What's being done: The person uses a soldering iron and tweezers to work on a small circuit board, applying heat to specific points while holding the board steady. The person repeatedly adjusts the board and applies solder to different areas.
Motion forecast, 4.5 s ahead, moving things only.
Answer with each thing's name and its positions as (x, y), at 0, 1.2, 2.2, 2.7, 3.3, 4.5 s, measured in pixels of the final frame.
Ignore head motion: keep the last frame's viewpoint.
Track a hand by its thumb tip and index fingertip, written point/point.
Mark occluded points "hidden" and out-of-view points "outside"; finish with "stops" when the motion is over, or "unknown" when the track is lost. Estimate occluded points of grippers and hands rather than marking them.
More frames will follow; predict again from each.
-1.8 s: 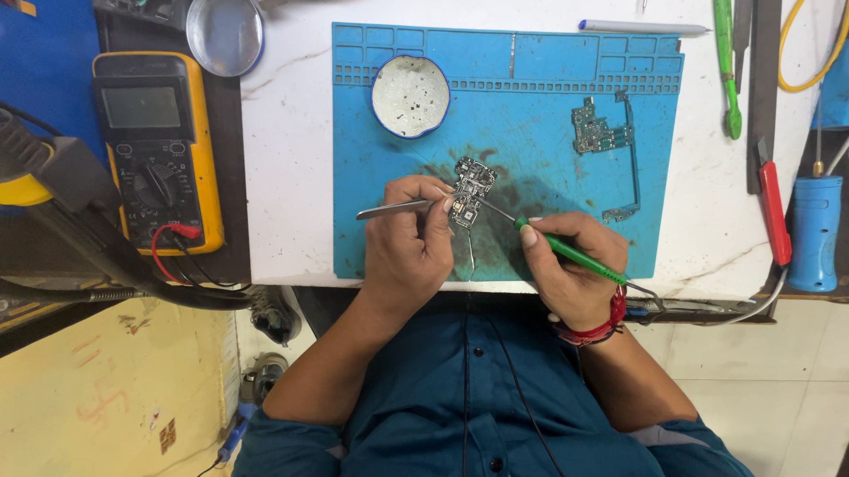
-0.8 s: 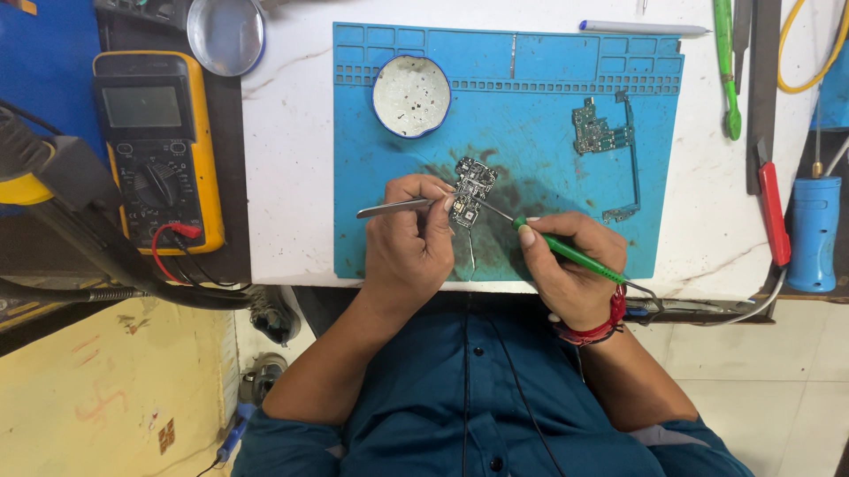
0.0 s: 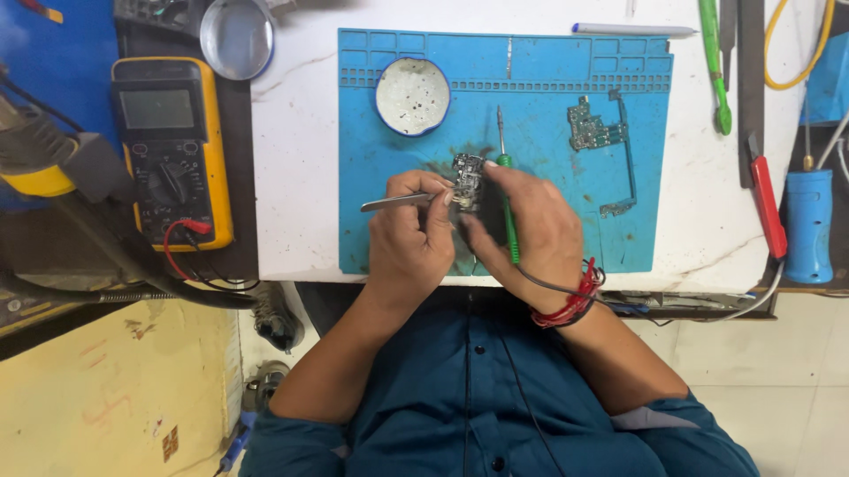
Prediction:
green soldering iron: (508, 199) (544, 242) (541, 234) stops
right hand: (472, 221)/(493, 167) (524, 222)/(534, 220) (519, 217)/(530, 217) stops

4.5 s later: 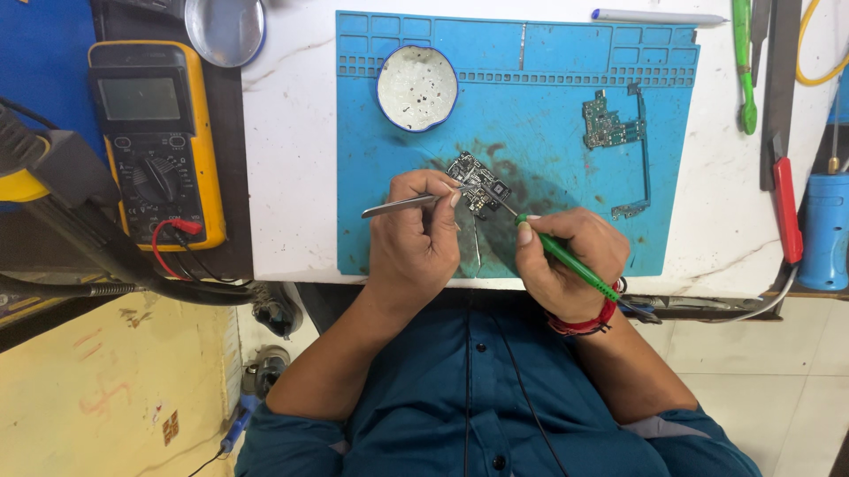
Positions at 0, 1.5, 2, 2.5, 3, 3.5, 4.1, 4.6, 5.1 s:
green soldering iron: (548, 242) (535, 222) (540, 246) stops
right hand: (524, 224)/(538, 226) (525, 215)/(536, 201) (521, 228)/(535, 231) stops

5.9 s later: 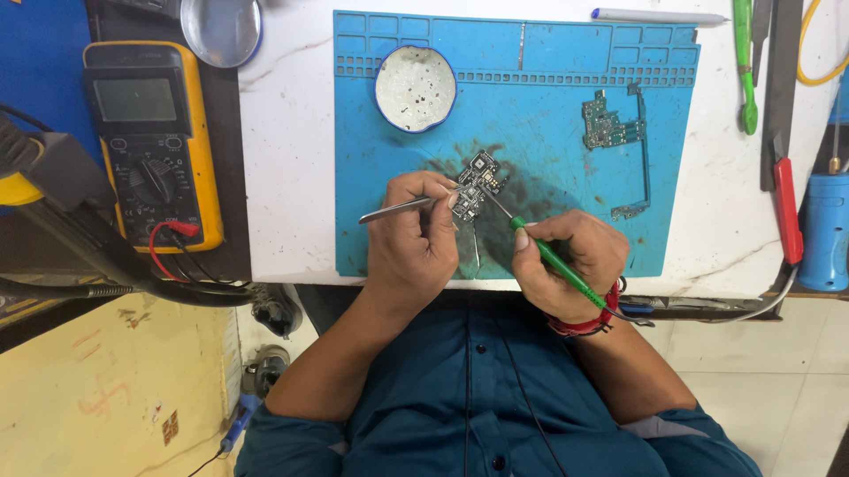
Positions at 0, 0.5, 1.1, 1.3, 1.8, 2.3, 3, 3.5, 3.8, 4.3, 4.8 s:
green soldering iron: (543, 248) (553, 243) (519, 212) (524, 219) (577, 231) (570, 225) stops
right hand: (522, 230)/(536, 233) (536, 225)/(548, 222) (496, 217)/(501, 180) (500, 217)/(502, 190) (558, 217)/(558, 205) (547, 213)/(548, 207) stops

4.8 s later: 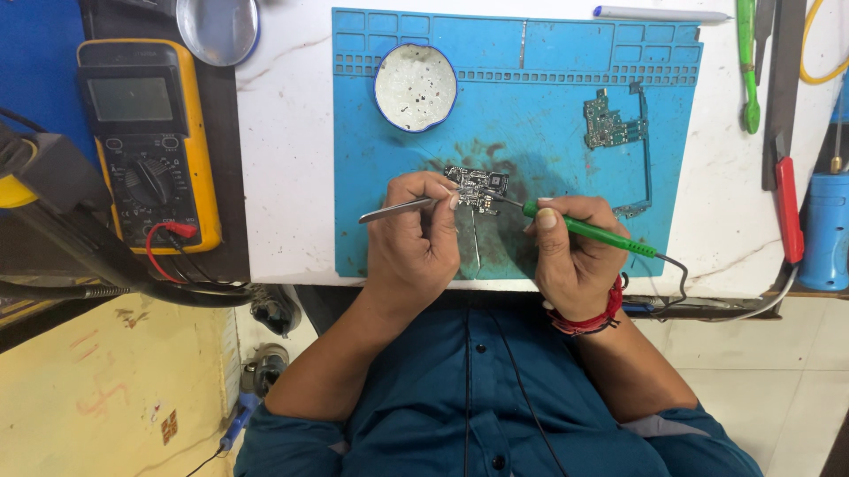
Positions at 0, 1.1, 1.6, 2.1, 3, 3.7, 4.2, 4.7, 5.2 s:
green soldering iron: (569, 224) (570, 226) (572, 228) (581, 229) (559, 201) (564, 237) (549, 252) stops
right hand: (547, 211)/(547, 204) (549, 214)/(547, 209) (551, 214)/(548, 213) (563, 214)/(558, 207) (534, 202)/(542, 162) (551, 224)/(551, 205) (529, 240)/(535, 229) stops

